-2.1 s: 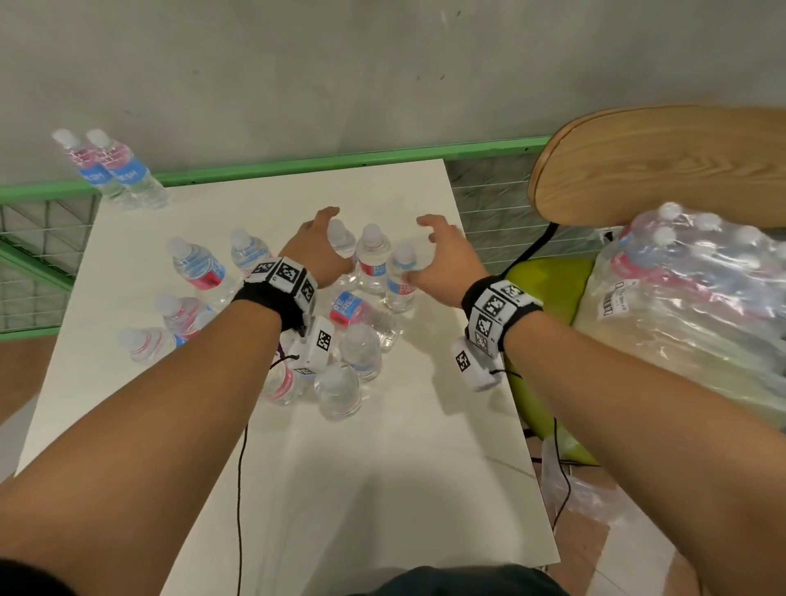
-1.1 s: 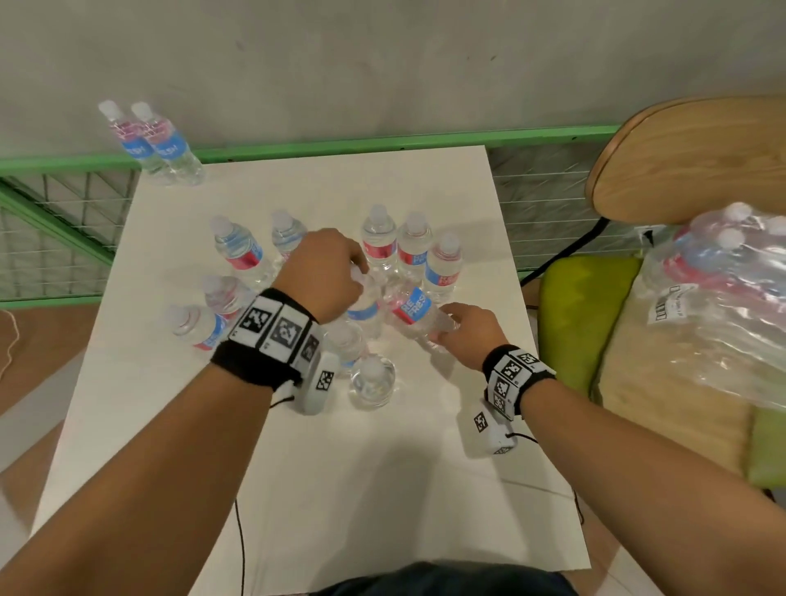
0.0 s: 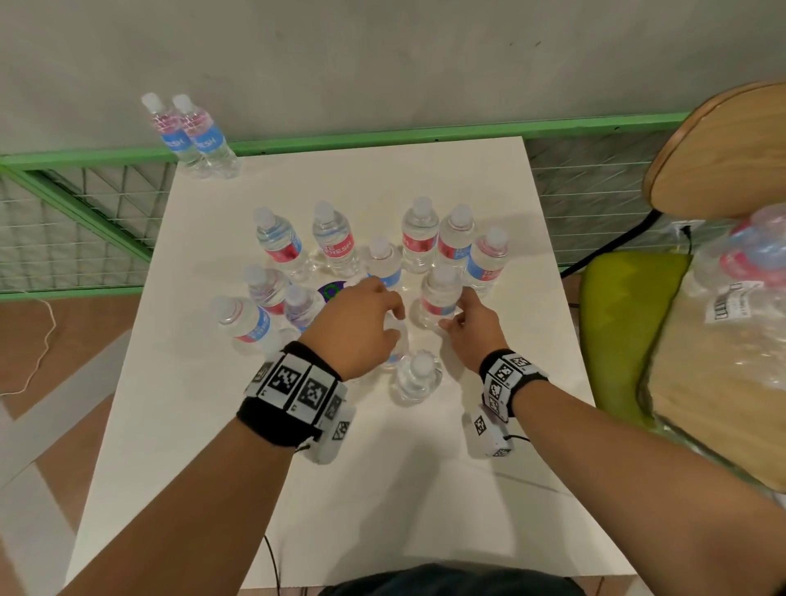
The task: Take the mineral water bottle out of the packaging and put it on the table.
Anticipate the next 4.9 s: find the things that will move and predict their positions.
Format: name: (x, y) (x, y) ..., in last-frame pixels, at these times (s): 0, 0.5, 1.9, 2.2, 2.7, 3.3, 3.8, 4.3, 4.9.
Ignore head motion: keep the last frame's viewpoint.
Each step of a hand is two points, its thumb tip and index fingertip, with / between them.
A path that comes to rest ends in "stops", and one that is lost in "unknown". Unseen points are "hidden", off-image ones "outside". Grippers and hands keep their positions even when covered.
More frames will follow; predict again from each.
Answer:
small water bottle: (438, 297) (429, 284) stops
small water bottle: (393, 339) (400, 309) hidden hidden hidden hidden (388, 281) stops
small water bottle: hidden hidden outside outside outside (765, 426) (583, 431) (418, 403) (437, 332)
small water bottle: hidden hidden outside outside outside outside (708, 447) (487, 381) (467, 302)
left hand: (400, 335)/(407, 317) (401, 300)/(406, 274) outside/(779, 345) (783, 332)/(745, 325) outside (747, 458)/outside (607, 462)/(592, 413) (447, 419)/(436, 371) (463, 344)/(442, 323)
right hand: (449, 322)/(449, 295) (469, 350)/(469, 322) outside outside outside outside (703, 414)/(675, 408) (477, 405)/(486, 357) (465, 322)/(466, 306)

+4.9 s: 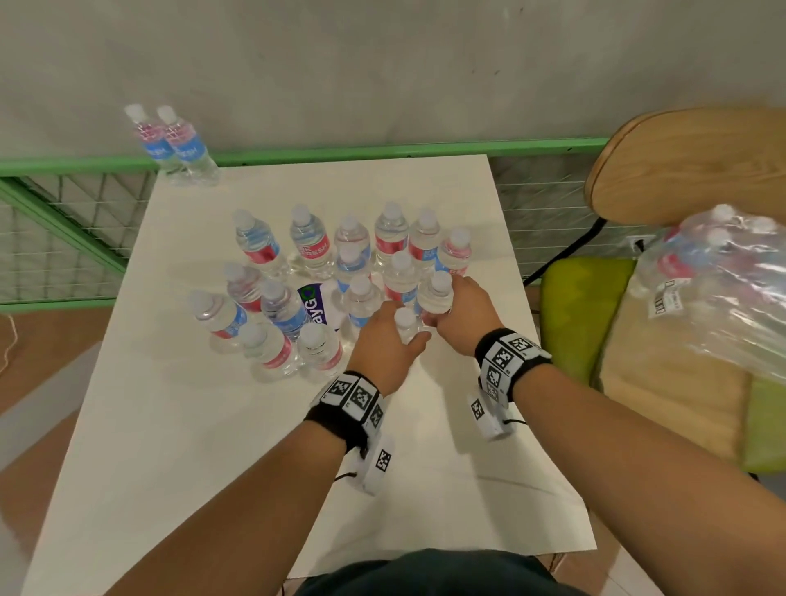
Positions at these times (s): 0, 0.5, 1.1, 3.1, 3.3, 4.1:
small water bottle: (695, 254) (695, 254) (695, 254) hidden (680, 342) (515, 406)
small water bottle: (780, 294) (780, 294) (780, 294) hidden (707, 351) (678, 425)
left hand: (429, 335)/(410, 317) (430, 338)/(405, 298) (489, 402)/(480, 389) unknown
right hand: (431, 316)/(432, 301) (431, 313)/(431, 292) (589, 407)/(586, 401) unknown

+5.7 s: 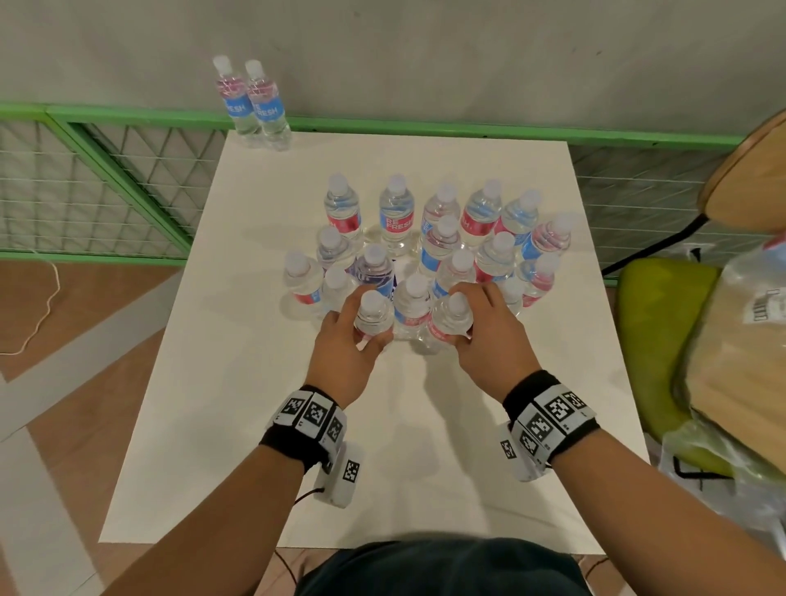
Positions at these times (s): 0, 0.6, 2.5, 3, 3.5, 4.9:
small water bottle: (373, 316) (415, 298) stops
small water bottle: hidden hidden hidden hidden (770, 374) (336, 382)
small water bottle: hidden hidden hidden hidden outside (461, 390)
left hand: (389, 329)/(369, 284) (475, 409)/(483, 400) unknown
right hand: (456, 338)/(452, 295) (558, 398)/(555, 380) unknown

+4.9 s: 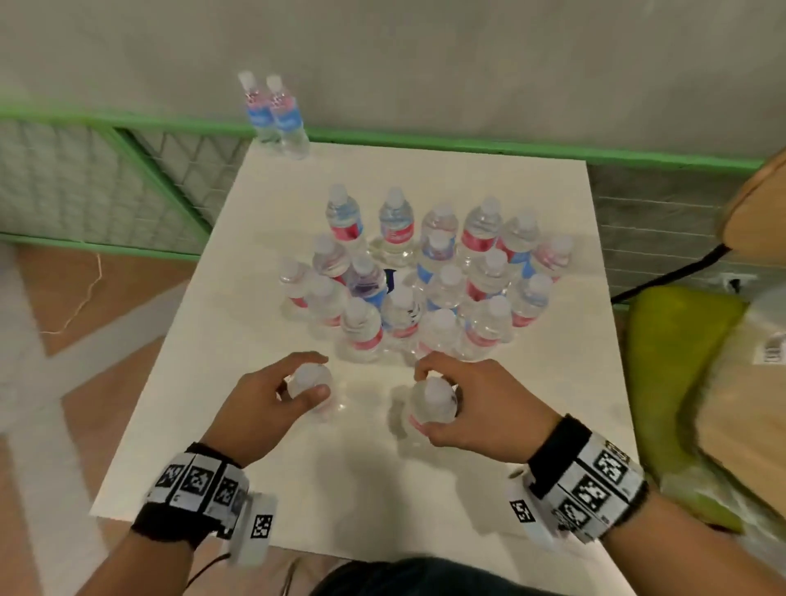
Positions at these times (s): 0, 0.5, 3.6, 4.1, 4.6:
small water bottle: (312, 386) (311, 337) hidden hidden hidden
small water bottle: (431, 406) (380, 353) hidden hidden hidden
left hand: (327, 386)/(327, 362) (319, 344)/(302, 311) unknown
right hand: (424, 429)/(424, 384) (382, 369)/(374, 325) unknown

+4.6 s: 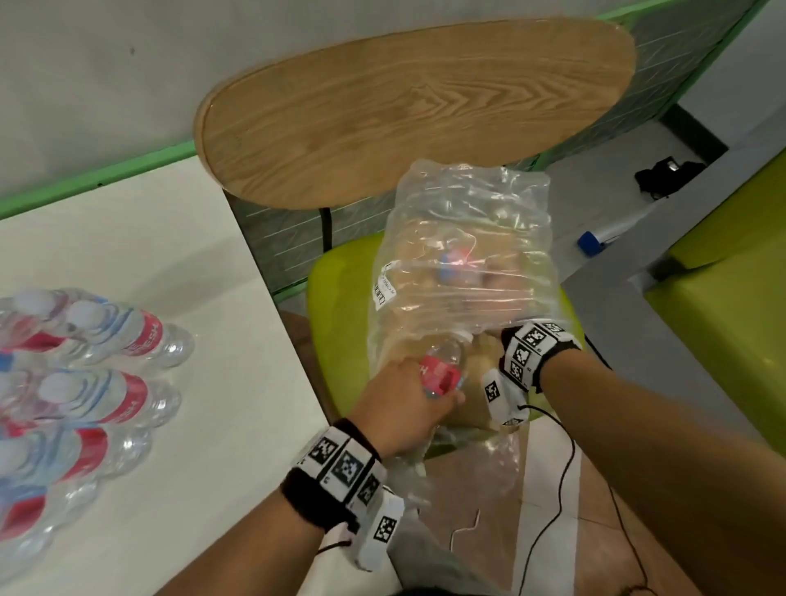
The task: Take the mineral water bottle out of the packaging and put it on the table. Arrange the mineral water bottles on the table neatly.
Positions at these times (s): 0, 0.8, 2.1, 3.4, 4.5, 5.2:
small water bottle: (440, 369) outside outside outside hidden hidden
small water bottle: (467, 268) (265, 533) (65, 525) outside hidden hidden
left hand: (465, 389)/(437, 386) outside/(66, 557) outside outside outside outside
right hand: (479, 314)/(483, 301) (238, 574)/(257, 540) (54, 573)/(30, 508) outside outside outside

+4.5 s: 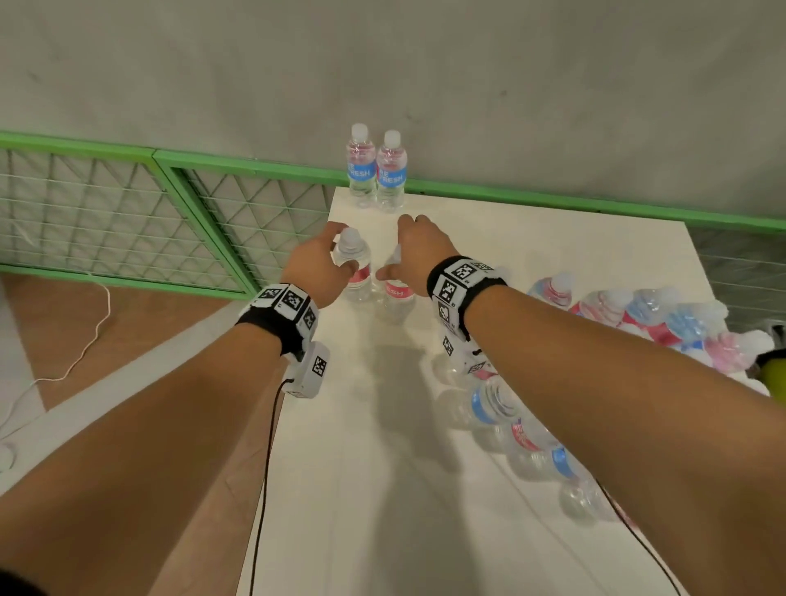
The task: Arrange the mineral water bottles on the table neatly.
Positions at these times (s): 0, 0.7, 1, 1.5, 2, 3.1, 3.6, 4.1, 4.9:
small water bottle: (397, 280) (392, 216) (397, 210) (402, 207) (399, 212) (400, 214) (401, 216) hidden hidden
small water bottle: (354, 263) (353, 208) (355, 206) (360, 207) (360, 209) (358, 188) stops
left hand: (354, 263)/(347, 232) (355, 204)/(342, 169) (336, 203)/(355, 173) (347, 211)/(365, 170) (356, 210)/(357, 164) (355, 202)/(349, 143) (353, 213)/(335, 153) unknown
right hand: (375, 275)/(402, 238) (388, 214)/(390, 185) (399, 210)/(393, 178) (404, 209)/(391, 172) (416, 201)/(392, 172) stops

